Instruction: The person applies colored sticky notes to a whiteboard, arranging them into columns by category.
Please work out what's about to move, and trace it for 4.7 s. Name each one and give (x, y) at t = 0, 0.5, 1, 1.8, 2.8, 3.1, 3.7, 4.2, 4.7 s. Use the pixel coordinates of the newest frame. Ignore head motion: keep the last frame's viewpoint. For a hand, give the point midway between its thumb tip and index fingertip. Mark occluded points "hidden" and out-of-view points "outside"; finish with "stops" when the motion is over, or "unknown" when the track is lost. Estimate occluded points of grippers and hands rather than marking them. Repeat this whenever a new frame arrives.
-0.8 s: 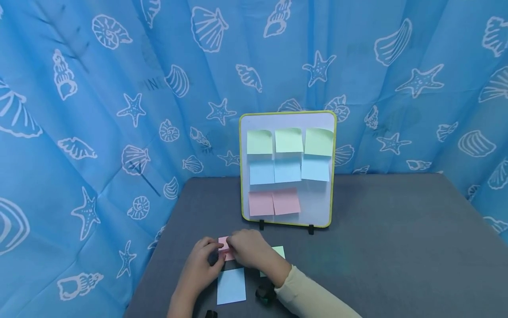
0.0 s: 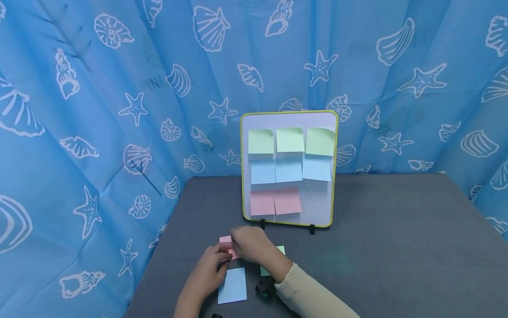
pink sticky note: (227, 242) (229, 240) (229, 234) (230, 215) (273, 204) (296, 198) (312, 193) (313, 194) (314, 198)
left hand: (237, 262) (235, 260) (234, 259) (234, 258) (234, 259) (234, 259) (236, 258) (238, 256) (267, 236)
right hand: (238, 244) (240, 241) (241, 232) (244, 214) (292, 212) (315, 206) (331, 202) (331, 204) (331, 208)

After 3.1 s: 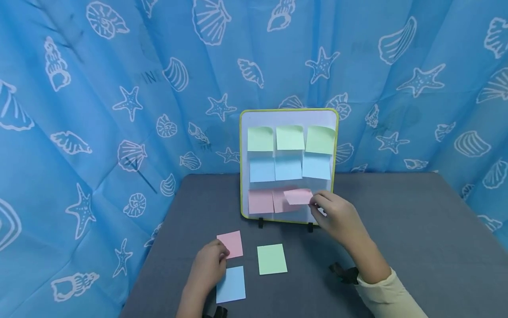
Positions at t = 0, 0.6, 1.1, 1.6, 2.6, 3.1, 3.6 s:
pink sticky note: (298, 197) (314, 191) (314, 193) (314, 196) (314, 200) stops
left hand: (233, 258) (234, 257) (236, 255) (267, 235) (312, 203) (312, 205) (311, 207)
right hand: (316, 205) (331, 201) (331, 203) (331, 207) (328, 210) (325, 209) (321, 202)

